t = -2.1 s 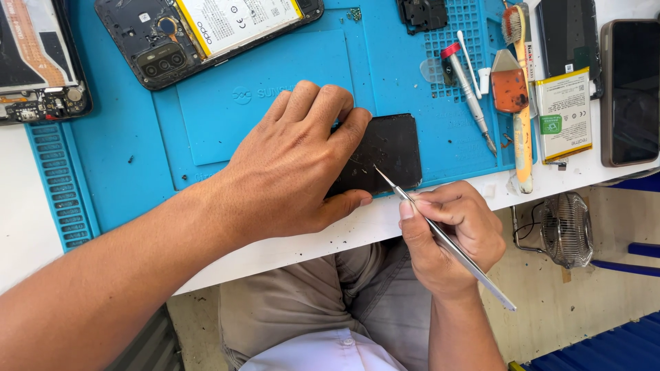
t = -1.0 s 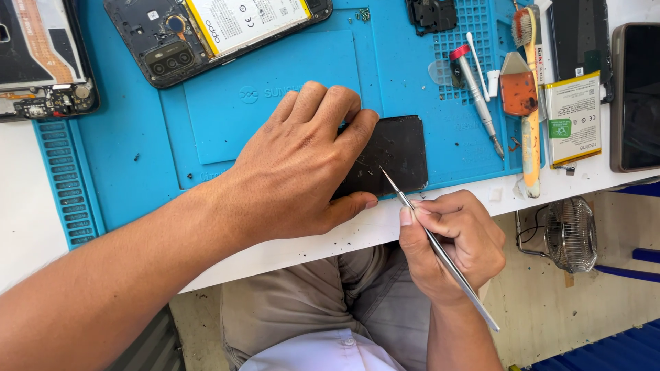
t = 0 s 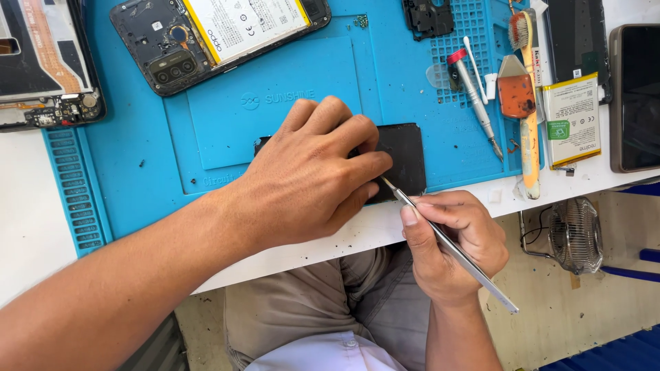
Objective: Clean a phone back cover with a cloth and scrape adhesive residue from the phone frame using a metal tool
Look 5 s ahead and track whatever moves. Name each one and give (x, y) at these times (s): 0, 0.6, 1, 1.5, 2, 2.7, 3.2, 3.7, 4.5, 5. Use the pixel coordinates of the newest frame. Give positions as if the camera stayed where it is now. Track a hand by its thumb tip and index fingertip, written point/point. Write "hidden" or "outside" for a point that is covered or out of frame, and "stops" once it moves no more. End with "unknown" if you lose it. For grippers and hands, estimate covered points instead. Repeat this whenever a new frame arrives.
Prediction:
metal tweezers: (450, 244) (466, 245) (452, 248) (448, 248) (449, 249) (443, 253) (445, 249) (434, 252) (433, 254) (454, 251)
left hand: (377, 182)/(376, 168) (378, 159)/(361, 173) (363, 158)/(365, 172) (361, 159)/(372, 168) (400, 227)/(357, 208) (382, 211)/(368, 134) stops
right hand: (409, 207)/(422, 212) (428, 207)/(439, 216) (411, 207)/(423, 216) (410, 207)/(421, 217) (414, 206)/(424, 218) (407, 203)/(419, 221) (411, 206)/(421, 220) (406, 201)/(417, 220) (404, 202)/(414, 222) (421, 207)/(432, 218)

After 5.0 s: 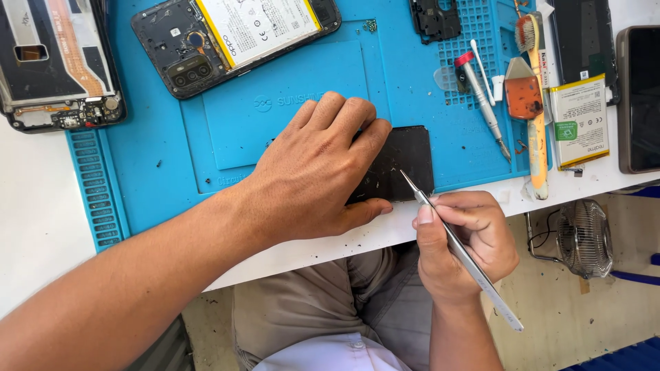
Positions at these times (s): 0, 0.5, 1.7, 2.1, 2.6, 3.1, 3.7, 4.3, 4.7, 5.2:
metal tweezers: (461, 249) (447, 249) (442, 241) (463, 247) (463, 247) (448, 250) (455, 250) (441, 242) (451, 249) (451, 250)
right hand: (427, 206)/(439, 216) (415, 201)/(426, 218) (413, 199)/(422, 210) (438, 201)/(446, 216) (430, 201)/(442, 216) (418, 200)/(427, 219) (427, 204)/(435, 221) (419, 194)/(428, 213) (422, 202)/(434, 219) (424, 203)/(434, 220)

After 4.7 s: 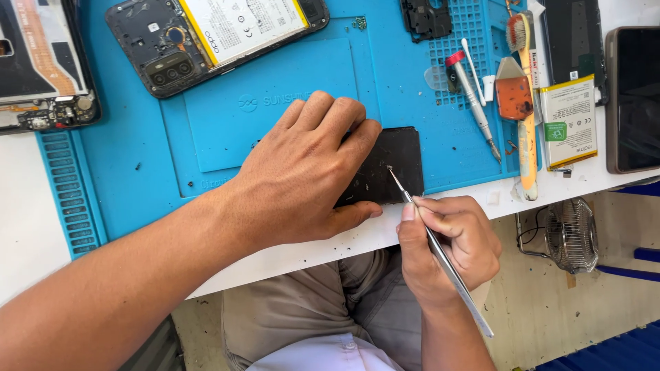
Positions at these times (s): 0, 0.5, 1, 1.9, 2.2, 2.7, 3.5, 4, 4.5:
metal tweezers: (440, 251) (440, 253) (436, 248) (452, 251) (444, 249) (447, 250) (445, 249) (441, 244) (455, 237)
right hand: (411, 203)/(424, 221) (414, 204)/(423, 222) (406, 201)/(416, 218) (421, 204)/(429, 218) (413, 201)/(422, 216) (415, 206)/(426, 218) (413, 205)/(425, 219) (408, 199)/(416, 220) (422, 199)/(432, 210)

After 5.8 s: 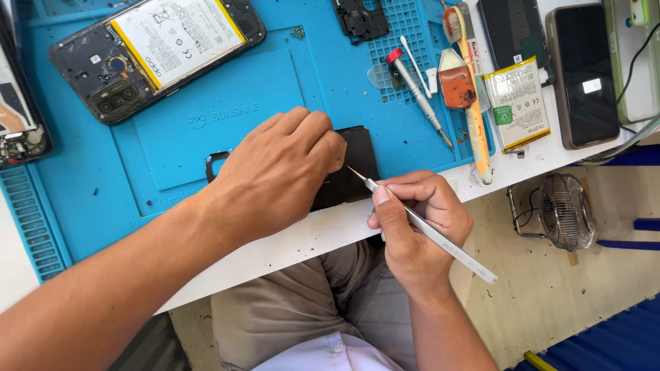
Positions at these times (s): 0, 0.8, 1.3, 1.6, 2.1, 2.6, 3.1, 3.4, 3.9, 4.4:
metal tweezers: (422, 224) (408, 232) (406, 233) (411, 229) (412, 234) (414, 234) (415, 231) (415, 232) (425, 231) (418, 234)
left hand: (324, 157)/(326, 164) (326, 155)/(328, 164) (326, 157)/(321, 164) (341, 224)/(308, 222) (334, 183)/(323, 178) (323, 161)/(311, 164) (305, 172)/(308, 176) (306, 172)/(292, 181) (365, 339)/(319, 267) (365, 225)/(355, 192)
right hand: (382, 189)/(390, 198) (370, 191)/(379, 201) (369, 192)/(379, 202) (372, 190)/(381, 198) (370, 202)/(379, 208) (374, 201)/(384, 207) (376, 199)/(387, 205) (377, 198)/(386, 204) (385, 201)/(394, 207) (377, 204)/(388, 205)

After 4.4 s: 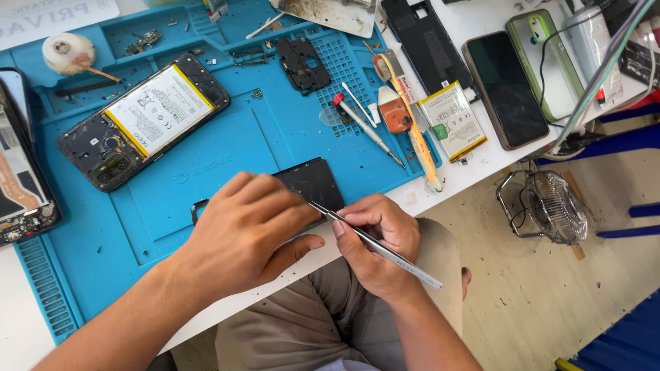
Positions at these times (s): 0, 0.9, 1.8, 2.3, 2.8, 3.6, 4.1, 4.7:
metal tweezers: (375, 244) (371, 244) (346, 242) (348, 251) (349, 251) (337, 248) (357, 243) (345, 245)
left hand: (324, 243)/(313, 216) (304, 233)/(280, 176) (301, 233)/(280, 154) (303, 232)/(280, 154) (301, 232)/(281, 154) (303, 232)/(282, 153) (303, 235)/(287, 170) (299, 232)/(284, 175)
right hand: (337, 224)/(347, 223) (336, 220)/(345, 224) (313, 217)/(324, 228) (314, 221)/(325, 232) (317, 223)/(326, 226) (308, 217)/(317, 226) (326, 214)/(335, 216) (313, 212)/(320, 222)

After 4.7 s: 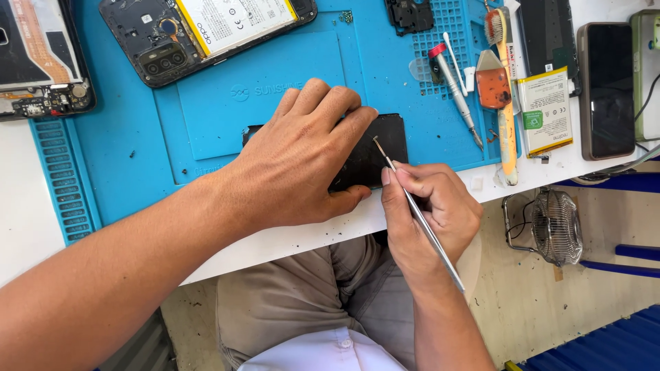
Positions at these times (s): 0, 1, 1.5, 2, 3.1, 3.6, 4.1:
metal tweezers: (419, 214) (417, 208) (423, 212) (415, 202) (413, 210) (401, 209) (417, 206)
right hand: (389, 170)/(395, 183) (394, 169)/(400, 179) (393, 171)/(400, 181) (387, 164)/(393, 171) (382, 170)/(390, 181) (375, 162)/(379, 175) (389, 165)/(396, 172)

